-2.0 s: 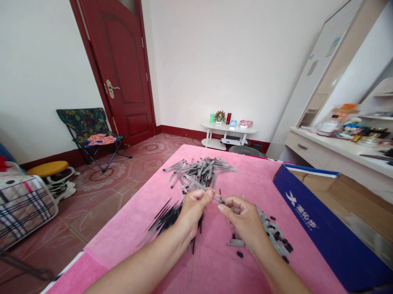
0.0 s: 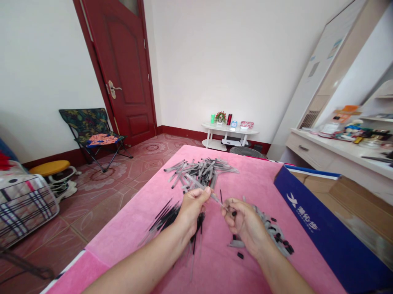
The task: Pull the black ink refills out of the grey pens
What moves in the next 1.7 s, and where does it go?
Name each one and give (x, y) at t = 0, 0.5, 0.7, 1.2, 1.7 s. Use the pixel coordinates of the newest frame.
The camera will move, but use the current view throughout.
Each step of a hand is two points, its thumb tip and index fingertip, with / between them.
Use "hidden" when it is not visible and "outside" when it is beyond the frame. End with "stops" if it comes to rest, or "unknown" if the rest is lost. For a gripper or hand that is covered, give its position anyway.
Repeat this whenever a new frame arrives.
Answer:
translucent grey pen: (204, 189) (170, 162) (168, 161) (209, 183) (227, 183)
black ink refill: hidden (202, 208) (193, 244) hidden hidden
left hand: (210, 189)/(214, 194) (178, 161)/(181, 165) (175, 159)/(179, 163) (217, 192)/(220, 200) (223, 197)/(225, 194)
right hand: (228, 201)/(226, 208) (209, 230)/(215, 250) (196, 235)/(202, 260) (219, 205)/(219, 220) (244, 195)/(249, 214)

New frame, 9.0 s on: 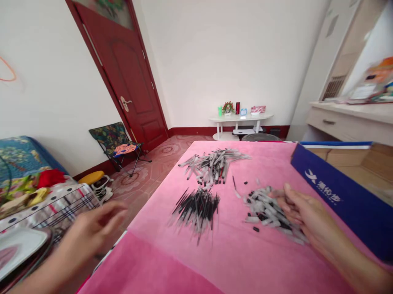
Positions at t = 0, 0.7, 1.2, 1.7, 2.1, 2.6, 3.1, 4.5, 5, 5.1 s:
translucent grey pen: hidden (188, 160) (186, 162) (207, 161) (249, 186) (246, 173) (221, 184) (206, 175) (218, 184) (219, 185)
translucent grey pen: hidden hidden hidden (212, 159) (255, 196) (239, 184) (224, 174) stops
right hand: (287, 189)/(274, 201) (279, 192)/(272, 205) (280, 195)/(271, 205) (262, 191)/(255, 195) (247, 185)/(251, 192) (238, 170)/(238, 172) (235, 183)/(231, 196) (285, 190)/(292, 196) (253, 186)/(251, 192) (241, 192)/(238, 196)

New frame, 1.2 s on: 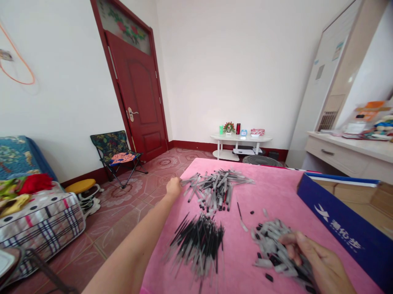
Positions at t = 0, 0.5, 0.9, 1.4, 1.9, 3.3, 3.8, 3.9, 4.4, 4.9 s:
translucent grey pen: (188, 180) (213, 185) (261, 221) (256, 204) (231, 216) (213, 202) (227, 215) (228, 216) (240, 231) (224, 215)
translucent grey pen: hidden (219, 184) (271, 236) (253, 220) (236, 205) stops
left hand: (181, 184)/(183, 183) (209, 195)/(212, 198) (264, 244)/(273, 251) (236, 221)/(235, 215) (217, 203)/(225, 205) (215, 199)/(217, 200) (228, 213)/(233, 213) (231, 216)/(237, 217) (240, 227)/(251, 240) (233, 219)/(238, 216)
right hand: (296, 235)/(285, 245) (276, 229)/(268, 231) (259, 220)/(263, 228) (248, 200)/(248, 201) (248, 217)/(243, 231) (299, 228)/(306, 236) (266, 222)/(264, 228) (254, 228)/(250, 233) (261, 215)/(259, 216) (247, 221)/(246, 236)

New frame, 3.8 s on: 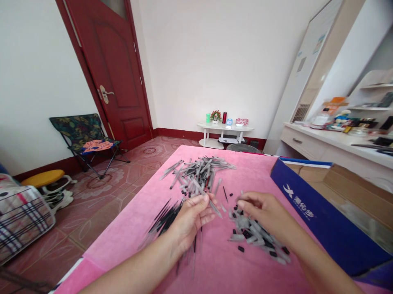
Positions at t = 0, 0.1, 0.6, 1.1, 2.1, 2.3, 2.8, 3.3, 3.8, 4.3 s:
translucent grey pen: (207, 198) (207, 199) (218, 212) (203, 199) (203, 201) (203, 201) (202, 200) (202, 201) (202, 200) (200, 196)
left hand: (207, 197)/(213, 197) (210, 200)/(216, 200) (217, 209)/(227, 220) (212, 203)/(217, 199) (210, 202)/(214, 203) (210, 202)/(214, 204) (209, 201)/(214, 203) (209, 202)/(214, 203) (206, 199)/(209, 201) (206, 198)/(208, 205)
right hand: (243, 202)/(240, 208) (231, 209)/(227, 213) (239, 197)/(237, 197) (225, 203)/(223, 217) (220, 211)/(222, 225) (218, 215)/(222, 218) (219, 212)/(221, 223) (219, 214)/(223, 223) (222, 214)/(228, 218) (213, 223)/(224, 234)

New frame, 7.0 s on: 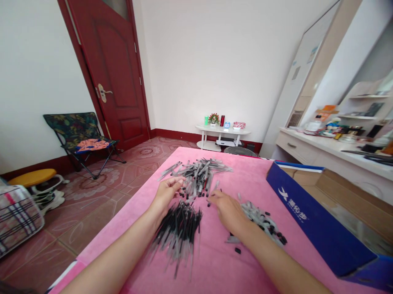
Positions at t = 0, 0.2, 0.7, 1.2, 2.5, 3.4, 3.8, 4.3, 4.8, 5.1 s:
translucent grey pen: (215, 189) (216, 189) (210, 209) (197, 200) (197, 194) (195, 194) (193, 191) stops
left hand: (185, 181)/(186, 179) (188, 182)/(189, 181) (217, 207)/(219, 216) (200, 191)/(203, 199) (196, 187)/(200, 188) (205, 195)/(210, 193) (200, 191)/(204, 195) stops
right hand: (221, 207)/(209, 205) (215, 201)/(209, 205) (217, 193)/(216, 192) (198, 212)/(196, 226) (236, 201)/(236, 205) (218, 194)/(214, 209) (210, 206)/(212, 210) (212, 201)/(210, 213) (209, 205)/(212, 208) (207, 206)/(211, 207)

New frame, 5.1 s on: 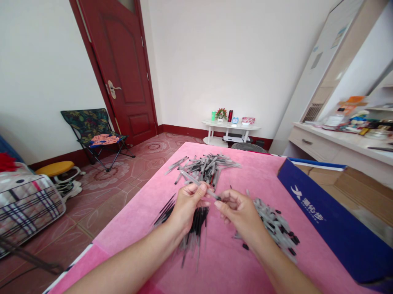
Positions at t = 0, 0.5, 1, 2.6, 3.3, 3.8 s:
translucent grey pen: (200, 185) (199, 184) (196, 182) (214, 203) (318, 159) hidden
left hand: (207, 187)/(210, 188) (207, 187)/(210, 189) (200, 181)/(203, 185) (222, 214)/(216, 191) (227, 215)/(226, 198) (225, 212)/(226, 209)
right hand: (215, 201)/(218, 202) (215, 199)/(217, 205) (220, 198)/(224, 205) (216, 199)/(217, 207) (321, 154)/(316, 165) (370, 182)/(386, 195)

